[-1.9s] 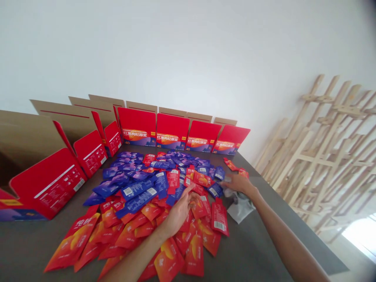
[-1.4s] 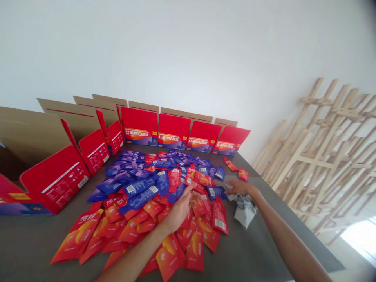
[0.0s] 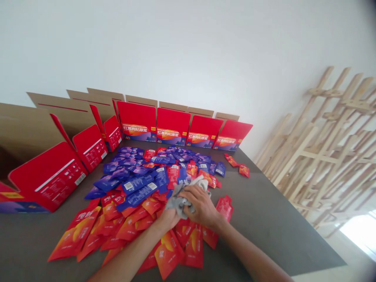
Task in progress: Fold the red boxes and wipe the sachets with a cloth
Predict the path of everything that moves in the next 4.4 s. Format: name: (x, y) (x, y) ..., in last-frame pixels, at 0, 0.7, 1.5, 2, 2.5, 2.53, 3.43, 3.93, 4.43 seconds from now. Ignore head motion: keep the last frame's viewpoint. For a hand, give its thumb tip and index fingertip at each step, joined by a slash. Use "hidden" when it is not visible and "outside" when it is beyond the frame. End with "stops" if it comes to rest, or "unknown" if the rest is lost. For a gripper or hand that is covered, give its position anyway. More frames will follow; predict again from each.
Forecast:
grey cloth: (183, 197) (188, 200) (198, 192) (193, 200) (195, 202) (195, 201) (258, 186) (228, 175) (174, 185)
blue sachet: hidden (184, 185) (190, 201) (188, 206) (185, 183) (185, 183) (246, 170) (248, 172) (251, 176)
left hand: (180, 185)/(186, 191) (182, 183)/(187, 190) (192, 190)/(188, 178) (187, 189)/(186, 177) (184, 184)/(178, 173) (184, 184)/(178, 173) (184, 185)/(190, 177) (202, 205)/(209, 214) (201, 209)/(203, 213)
right hand: (185, 205)/(177, 198) (189, 200)/(183, 194) (203, 192)/(198, 188) (195, 194)/(190, 189) (196, 193)/(194, 191) (196, 194)/(195, 194) (256, 181)/(252, 179) (223, 163)/(223, 167) (162, 181)/(171, 177)

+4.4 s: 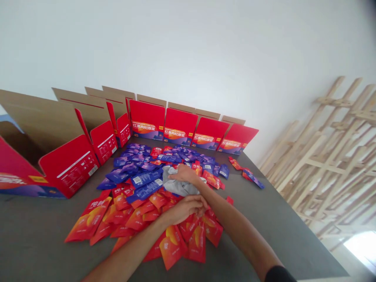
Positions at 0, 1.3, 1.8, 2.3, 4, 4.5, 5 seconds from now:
grey cloth: (178, 183) (202, 181) (196, 189) (190, 202) (206, 195) (199, 199) (261, 156)
blue sachet: hidden (195, 196) hidden hidden (194, 187) (199, 182) (257, 147)
left hand: (205, 207)/(207, 211) (192, 185)/(201, 191) unknown
right hand: (167, 178)/(175, 175) (208, 187)/(204, 181) (201, 193)/(194, 189) (198, 202)/(193, 198) (205, 194)/(200, 188) (202, 200)/(201, 199) (260, 154)/(260, 155)

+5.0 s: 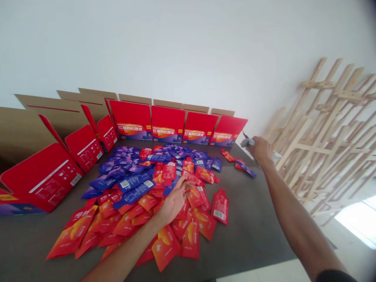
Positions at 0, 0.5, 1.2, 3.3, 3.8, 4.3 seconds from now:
grey cloth: (251, 146) (259, 168) (221, 187) (187, 205) (185, 209) (185, 211)
blue sachet: (246, 137) (234, 160) stops
red and orange sachet: (206, 175) (206, 175) (202, 174) (181, 186) (181, 188) (182, 193)
left hand: (185, 187)/(188, 175) (187, 188)/(192, 178) (187, 188)/(195, 181) (182, 181)/(188, 179) (181, 184)/(192, 184) unknown
right hand: (250, 144)/(251, 144) (237, 162)/(234, 159) (211, 173)/(212, 169) (186, 201)/(180, 199) (186, 201)/(179, 203) (186, 205)/(180, 206)

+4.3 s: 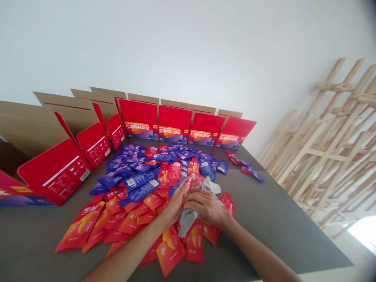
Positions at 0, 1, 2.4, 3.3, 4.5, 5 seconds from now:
grey cloth: (190, 213) (192, 196) (296, 214) (250, 215) (210, 183) (195, 187)
red and orange sachet: (189, 194) (192, 206) (255, 188) (257, 182) stops
red and orange sachet: (227, 206) (227, 206) (227, 206) (226, 222) (193, 189) (192, 199)
right hand: (191, 206)/(185, 207) (197, 192)/(191, 190) (268, 196)/(261, 193) (230, 200)/(229, 200) (210, 179)/(208, 174) (202, 187)/(195, 181)

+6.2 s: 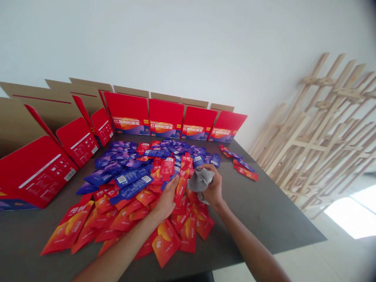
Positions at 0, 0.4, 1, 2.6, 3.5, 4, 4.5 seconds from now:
grey cloth: (200, 182) (184, 200) (184, 202) (194, 194) (276, 197) (227, 210) (217, 186)
red and orange sachet: (182, 184) (177, 187) hidden (181, 195) (245, 178) (248, 183) (248, 183)
right hand: (198, 180)/(197, 174) (183, 198)/(177, 192) (184, 196)/(179, 192) (190, 191)/(190, 189) (248, 180)/(242, 176) (199, 197)/(200, 190) (197, 165)/(204, 164)

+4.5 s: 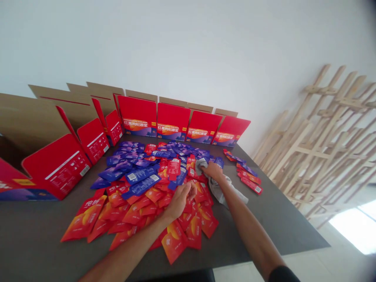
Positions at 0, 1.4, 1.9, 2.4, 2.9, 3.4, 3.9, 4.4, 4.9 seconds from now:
grey cloth: (220, 188) (192, 196) (193, 191) (209, 180) (204, 192) (202, 191) (247, 176) (270, 182) (247, 196)
blue sachet: (203, 165) (187, 173) (188, 173) (192, 181) (191, 179) (190, 177) (243, 153) (243, 167) (240, 170)
left hand: (192, 183)/(195, 196) (183, 176)/(188, 186) (185, 176)/(189, 184) (189, 177)/(189, 179) (188, 177)/(186, 183) (185, 175)/(187, 178) (192, 180)/(193, 186) stops
right hand: (201, 167)/(208, 166) (190, 198)/(183, 194) (195, 190)/(187, 187) (208, 174)/(207, 172) (194, 181)/(196, 178) (193, 190)/(194, 186) (246, 166)/(245, 166) (250, 173)/(245, 170) (238, 185)/(228, 178)

